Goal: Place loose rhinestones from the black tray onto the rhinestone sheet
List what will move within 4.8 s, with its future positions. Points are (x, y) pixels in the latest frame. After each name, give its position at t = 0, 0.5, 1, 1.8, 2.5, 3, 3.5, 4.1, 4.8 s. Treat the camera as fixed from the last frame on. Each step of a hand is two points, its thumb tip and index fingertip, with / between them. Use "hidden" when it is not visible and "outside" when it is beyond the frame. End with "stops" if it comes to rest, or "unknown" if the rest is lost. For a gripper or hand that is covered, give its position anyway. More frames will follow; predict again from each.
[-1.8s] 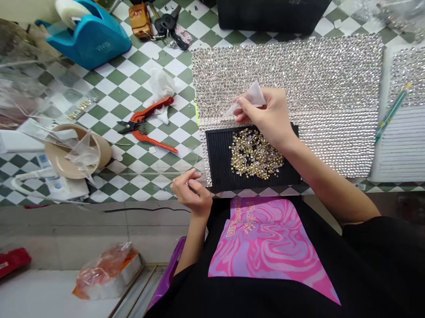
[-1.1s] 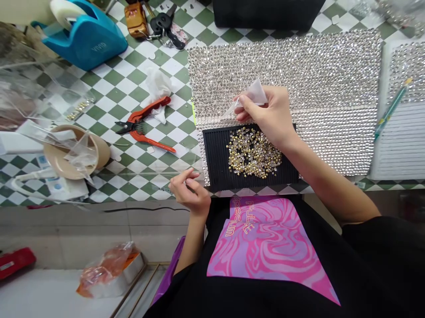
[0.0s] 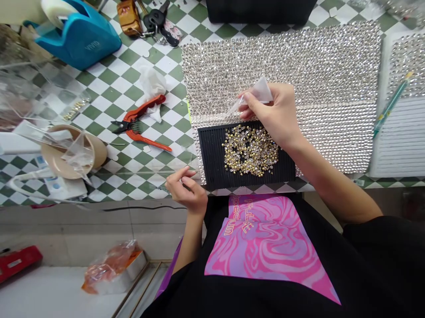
translucent white glue cone: (256, 93) (261, 92) (267, 92) (274, 92) (283, 93) (288, 93) (292, 93) (299, 93) (307, 93)
right hand: (235, 92)/(242, 102) (241, 90)/(246, 102) (245, 89)/(249, 101) (254, 87)/(256, 101) (262, 89)/(264, 102) (267, 90)/(268, 101) (272, 90)/(271, 102) (278, 89)/(277, 99) (286, 90)/(283, 100)

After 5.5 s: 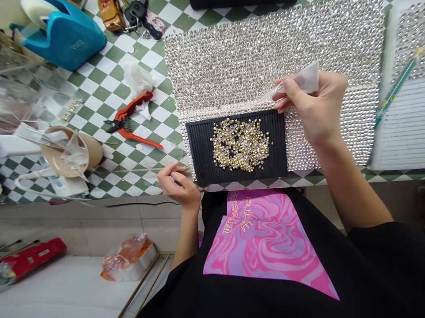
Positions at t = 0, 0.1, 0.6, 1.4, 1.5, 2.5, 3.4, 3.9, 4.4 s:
translucent white glue cone: (303, 80) (305, 80) (312, 79) (318, 80) (319, 80) (327, 81) (338, 80) (346, 79) (352, 80)
right hand: (277, 75)/(277, 86) (278, 77)/(279, 87) (287, 76)/(285, 86) (295, 78)/(289, 87) (296, 79)/(289, 87) (303, 80)/(297, 86) (315, 78)/(304, 83) (326, 76)/(312, 82) (326, 78)/(317, 80)

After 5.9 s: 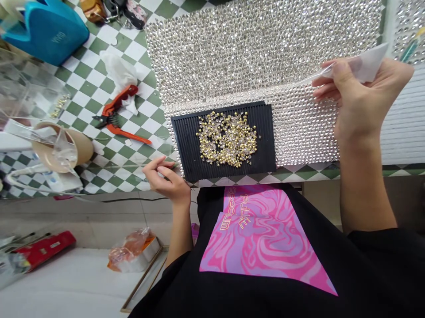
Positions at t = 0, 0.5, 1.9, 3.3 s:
translucent white glue cone: (362, 66) (372, 65) (390, 68) (412, 70)
right hand: (331, 64)/(324, 68) (341, 62)/(332, 69) (361, 62)/(351, 66) (388, 61)/(394, 79)

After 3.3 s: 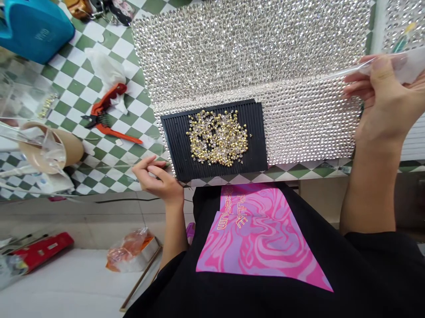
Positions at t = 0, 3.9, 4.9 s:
translucent white glue cone: (400, 66) hidden (318, 49)
right hand: (376, 58)/(383, 76) outside outside/(305, 43)

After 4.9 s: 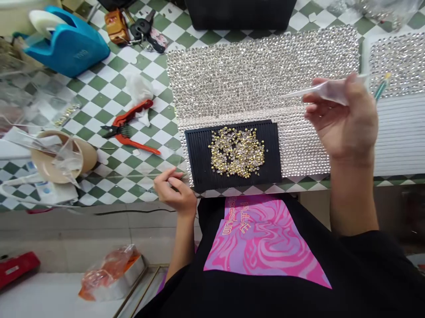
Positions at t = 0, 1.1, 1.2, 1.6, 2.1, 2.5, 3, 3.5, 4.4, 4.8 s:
translucent white glue cone: (331, 90) (276, 155) (276, 155) (281, 142) (202, 107) (198, 112) (199, 114) (201, 113) (207, 114) (210, 114)
left hand: (169, 178)/(173, 170) (199, 177)/(189, 152) (199, 177)/(189, 152) (192, 182)/(178, 159) (166, 177)/(159, 158) (164, 178)/(160, 160) stops
right hand: (360, 65)/(321, 84) (285, 154)/(274, 143) (285, 154)/(273, 143) (290, 143)/(279, 129) (179, 114)/(190, 106) (178, 121)/(187, 114) (175, 120)/(186, 116) (180, 118)/(186, 115) (186, 117)/(193, 115) (188, 116)/(195, 113)

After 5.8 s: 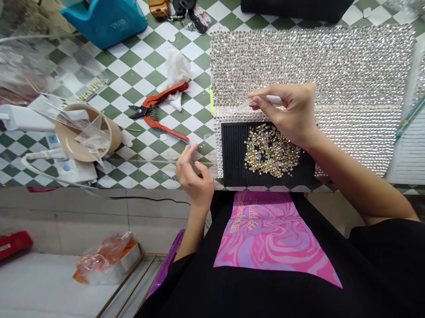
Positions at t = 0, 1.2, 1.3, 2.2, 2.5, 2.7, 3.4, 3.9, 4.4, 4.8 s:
translucent white glue cone: (269, 102) (280, 100) (280, 100) (287, 101) (290, 102) (292, 103) (298, 102) (304, 102) (310, 103) (315, 104)
right hand: (251, 99)/(246, 99) (262, 98)/(257, 100) (263, 98)/(258, 100) (272, 99)/(264, 101) (274, 99)/(268, 99) (277, 99)/(269, 99) (282, 99)/(276, 100) (287, 100)/(280, 100) (293, 100)/(286, 101) (299, 100)/(290, 101)

